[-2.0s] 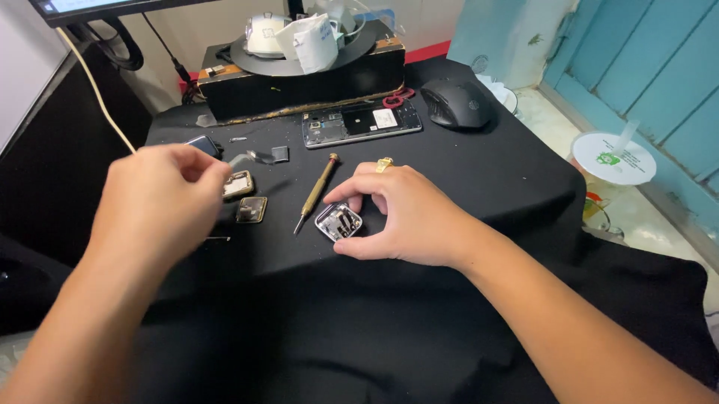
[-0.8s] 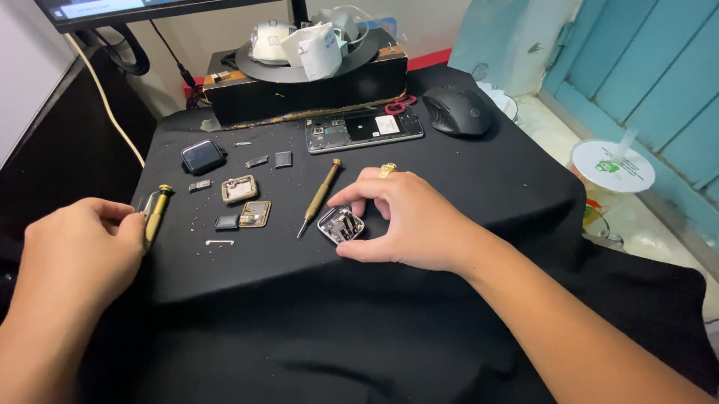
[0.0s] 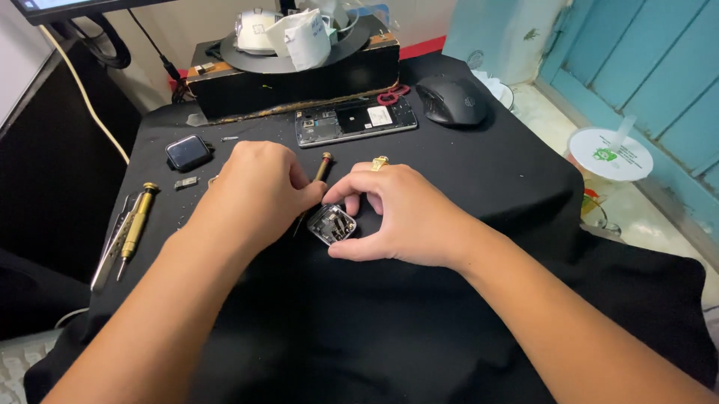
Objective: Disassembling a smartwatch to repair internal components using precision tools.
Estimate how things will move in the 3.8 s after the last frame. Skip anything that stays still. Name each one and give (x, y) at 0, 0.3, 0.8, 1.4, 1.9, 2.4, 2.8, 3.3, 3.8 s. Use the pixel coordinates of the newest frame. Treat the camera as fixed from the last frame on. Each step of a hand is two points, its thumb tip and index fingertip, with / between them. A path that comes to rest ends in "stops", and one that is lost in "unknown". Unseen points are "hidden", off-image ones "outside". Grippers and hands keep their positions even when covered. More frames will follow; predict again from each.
brass screwdriver with red band: (316, 183) (266, 156) (242, 189) (268, 191) (275, 189) (269, 189) (266, 193) (237, 187) (96, 229)
left hand: (316, 190)/(301, 204) (269, 153)/(275, 187) (266, 200)/(199, 142) (280, 208)/(239, 132) (292, 203)/(256, 134) (287, 208)/(249, 132) (288, 213)/(234, 130) (259, 198)/(179, 131) (122, 231)/(82, 207)

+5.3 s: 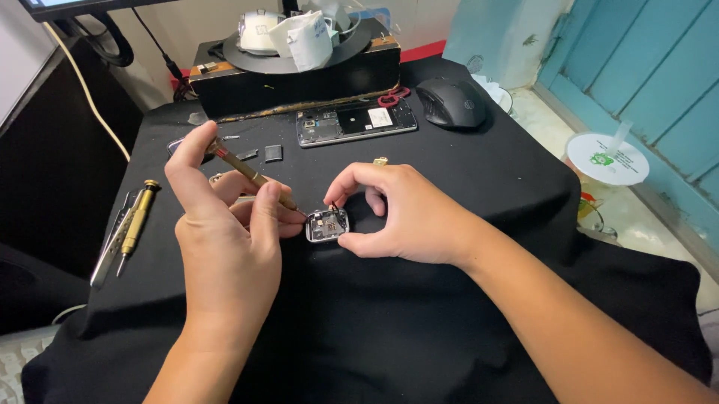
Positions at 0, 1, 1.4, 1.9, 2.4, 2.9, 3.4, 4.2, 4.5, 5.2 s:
brass screwdriver with red band: (257, 180) (286, 174) (290, 173) (284, 176) (283, 176) (265, 179) (264, 179) (257, 182) stops
left hand: (270, 188)/(220, 134) (285, 191)/(264, 119) (293, 182)/(270, 118) (278, 196)/(257, 119) (280, 196)/(256, 120) (282, 195)/(225, 131) (283, 196)/(227, 136) (275, 193)/(214, 138) stops

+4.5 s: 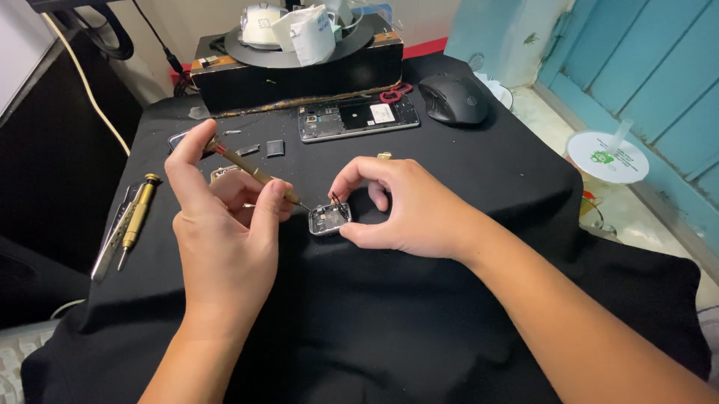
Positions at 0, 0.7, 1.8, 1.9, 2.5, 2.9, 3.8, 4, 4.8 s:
silver metal tweezers: (113, 229) (113, 229) (113, 229) (113, 229) (113, 229) (113, 229) (113, 229) (124, 209) (277, 240)
brass screwdriver with red band: (261, 176) (259, 177) (257, 176) (254, 176) (159, 191) (161, 196) (143, 263) stops
left hand: (276, 186)/(219, 131) (274, 185)/(218, 131) (268, 182)/(214, 133) (265, 181)/(211, 133) (169, 193)/(147, 176) (172, 200)/(150, 178) (127, 224)/(122, 230) (125, 220)/(121, 239) (268, 258)/(262, 259)
right hand: (346, 232)/(336, 205) (346, 232)/(334, 205) (347, 233)/(334, 205) (347, 233)/(334, 205) (347, 235)/(334, 206) (346, 234)/(333, 205) (345, 235)/(334, 205) (344, 238)/(333, 205) (333, 252)/(324, 213)

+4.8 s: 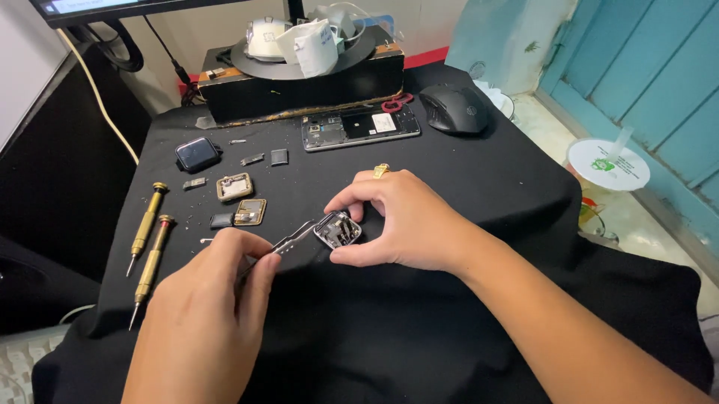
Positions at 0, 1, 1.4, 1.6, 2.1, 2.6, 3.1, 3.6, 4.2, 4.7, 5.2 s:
silver metal tweezers: (279, 247) (280, 248) (280, 248) (278, 247) (184, 267) (181, 241) (177, 238) (191, 238) (181, 231) (184, 220) (161, 203)
left hand: (271, 264)/(265, 265) (270, 260)/(264, 264) (268, 257)/(262, 264) (265, 256)/(258, 264) (172, 282)/(166, 280) (162, 241)/(157, 254) (163, 249)/(156, 249) (180, 249)/(174, 254) (168, 236)/(167, 241) (173, 218)/(167, 226) (144, 208)/(148, 211)

